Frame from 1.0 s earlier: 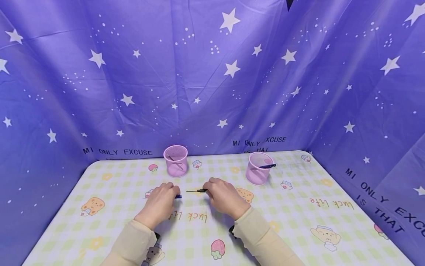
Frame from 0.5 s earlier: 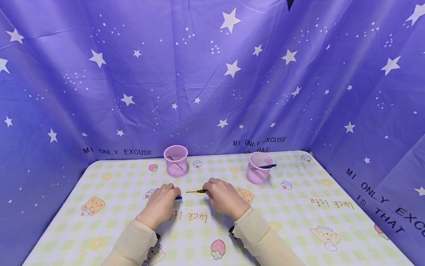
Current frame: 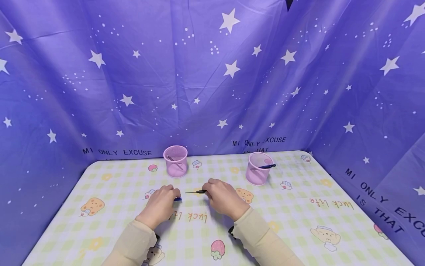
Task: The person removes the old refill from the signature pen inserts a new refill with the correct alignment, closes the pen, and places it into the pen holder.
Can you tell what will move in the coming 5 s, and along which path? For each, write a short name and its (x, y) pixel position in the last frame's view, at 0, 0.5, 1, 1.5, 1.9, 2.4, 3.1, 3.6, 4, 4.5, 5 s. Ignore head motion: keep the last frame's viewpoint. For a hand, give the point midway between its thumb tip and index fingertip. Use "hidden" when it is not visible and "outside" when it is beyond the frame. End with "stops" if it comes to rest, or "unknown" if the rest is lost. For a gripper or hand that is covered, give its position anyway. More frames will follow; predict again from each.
left hand: (180, 203) (179, 204) (177, 202) (178, 203) (180, 205) (180, 205) (181, 205) (182, 201) (185, 199) (190, 199) (191, 196)

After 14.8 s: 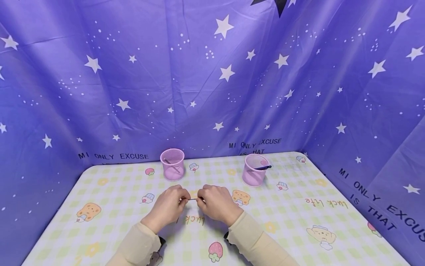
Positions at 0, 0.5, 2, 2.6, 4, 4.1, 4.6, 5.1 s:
thin pen refill: (193, 199) (192, 199) (185, 194) (183, 194) (184, 195) (184, 196) stops
left hand: (192, 202) (191, 201) (184, 197) (183, 196) (183, 197) (183, 197) (184, 200) (184, 201)

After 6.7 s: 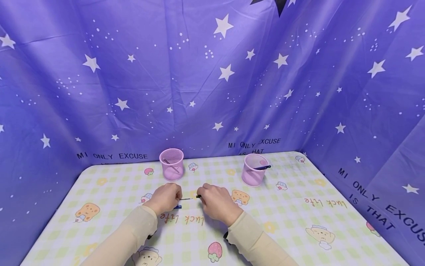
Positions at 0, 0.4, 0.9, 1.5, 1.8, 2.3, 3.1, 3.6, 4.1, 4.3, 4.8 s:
left hand: (183, 200) (181, 200) (179, 199) (177, 192) (176, 188) (176, 181) (178, 166) (182, 167) (183, 170) stops

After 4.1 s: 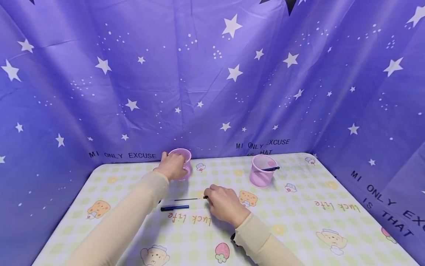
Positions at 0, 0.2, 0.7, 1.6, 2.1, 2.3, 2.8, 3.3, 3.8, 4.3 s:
left hand: (191, 170) (189, 170) (188, 170) (187, 168) (184, 167) (183, 167) (179, 167) (178, 166) (178, 167) (177, 169)

